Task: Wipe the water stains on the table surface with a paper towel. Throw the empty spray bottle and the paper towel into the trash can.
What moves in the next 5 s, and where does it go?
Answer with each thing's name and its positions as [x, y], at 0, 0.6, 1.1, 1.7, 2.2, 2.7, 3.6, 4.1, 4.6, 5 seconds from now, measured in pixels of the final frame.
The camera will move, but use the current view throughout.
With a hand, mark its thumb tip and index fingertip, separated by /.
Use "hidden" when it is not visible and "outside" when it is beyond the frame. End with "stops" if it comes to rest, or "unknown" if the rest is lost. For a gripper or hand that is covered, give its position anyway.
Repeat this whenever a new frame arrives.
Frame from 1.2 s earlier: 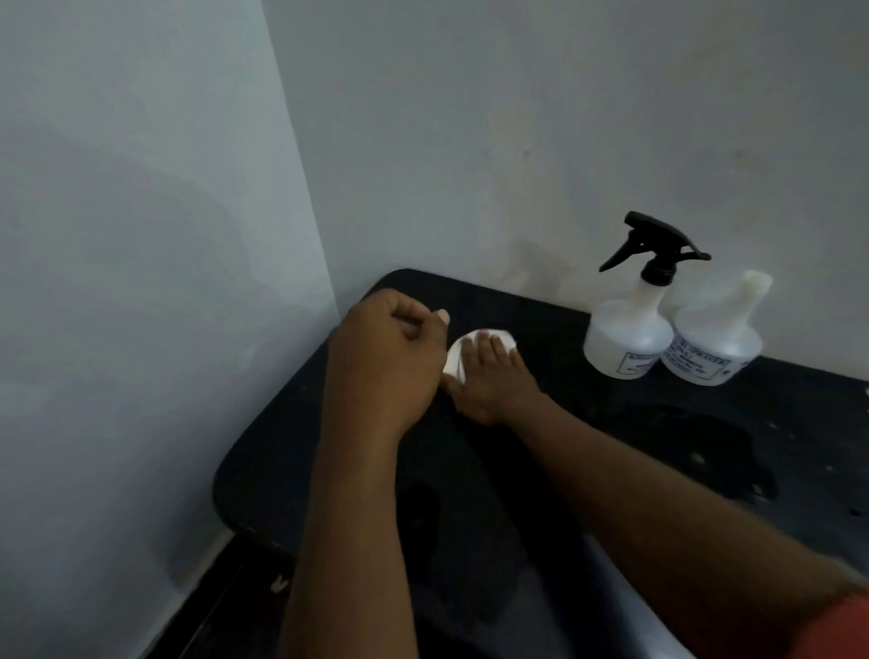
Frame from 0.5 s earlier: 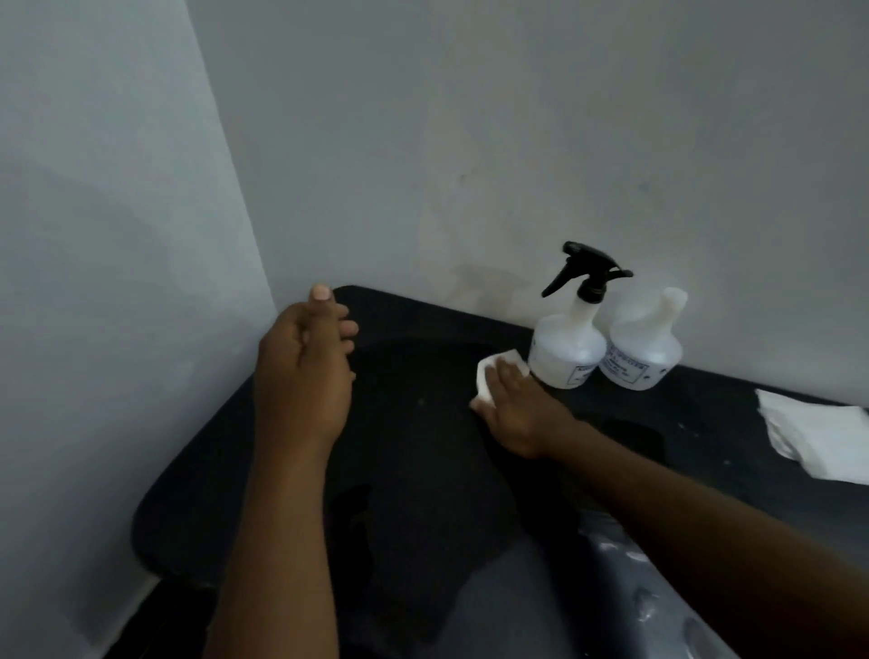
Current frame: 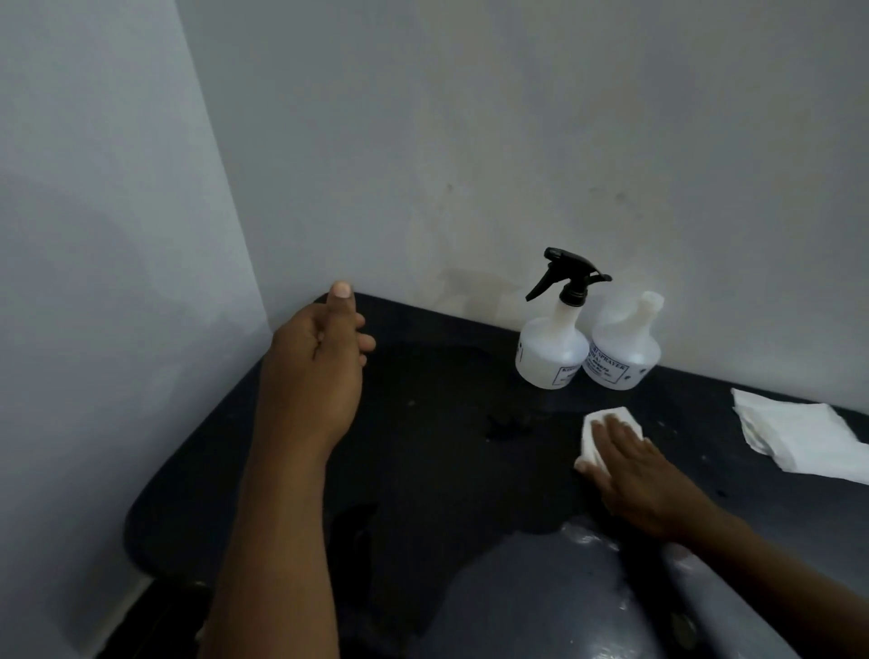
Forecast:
white paper towel: [608, 435] [470, 588] [424, 508] [669, 466] [518, 570] [678, 477] [614, 483] [731, 468] [863, 527] outside
left hand: [331, 277]/[367, 317] [346, 289]/[379, 331] [390, 295]/[415, 339] [456, 320]/[467, 359] [507, 331]/[509, 370] [492, 344]/[492, 377] [551, 371]/[553, 397] [713, 464]/[674, 413] [687, 439]/[699, 376] [691, 362]/[626, 319]
right hand: [583, 463]/[599, 419] outside/[471, 590] [418, 561]/[411, 483] [643, 479]/[658, 444] [511, 599]/[501, 584] [649, 490]/[662, 453] [656, 456]/[605, 455] [742, 490]/[722, 431] [868, 542]/[851, 517] outside

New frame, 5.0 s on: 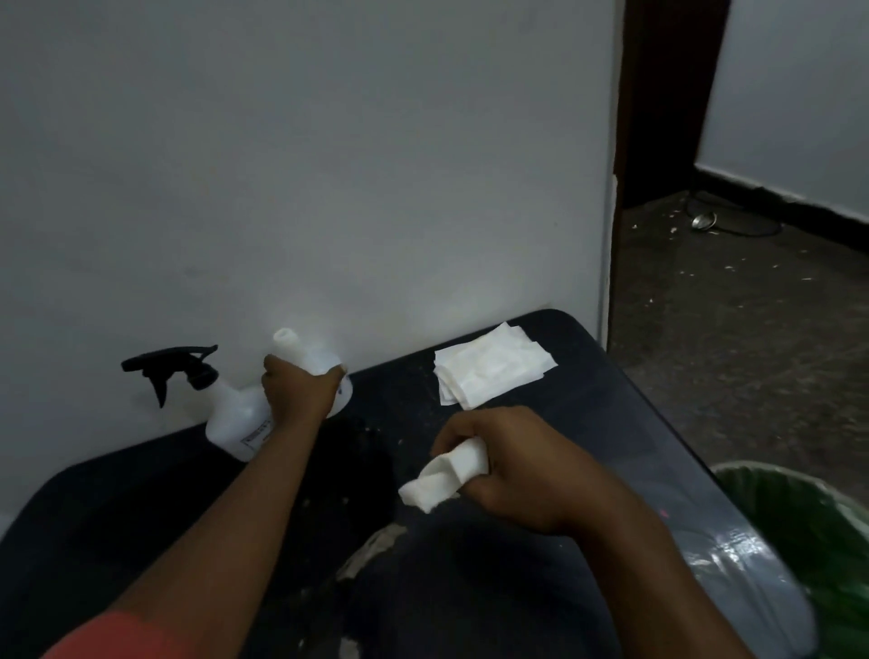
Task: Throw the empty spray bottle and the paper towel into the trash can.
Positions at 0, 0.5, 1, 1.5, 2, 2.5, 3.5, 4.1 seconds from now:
white paper towel: [443, 477] [551, 371] [659, 404] outside outside outside outside outside
white bottle without spray head: [312, 375] [373, 353] [545, 344] [697, 382] [868, 479] [814, 519] [814, 606] [814, 606]
left hand: [349, 367]/[282, 361] [372, 317]/[351, 319] [569, 296]/[549, 282] [741, 327]/[700, 304] outside [844, 505]/[818, 479] [863, 447]/[793, 416] [766, 429]/[732, 410]
right hand: [462, 477]/[426, 457] [558, 357]/[546, 347] [706, 386]/[649, 360] outside outside outside outside outside

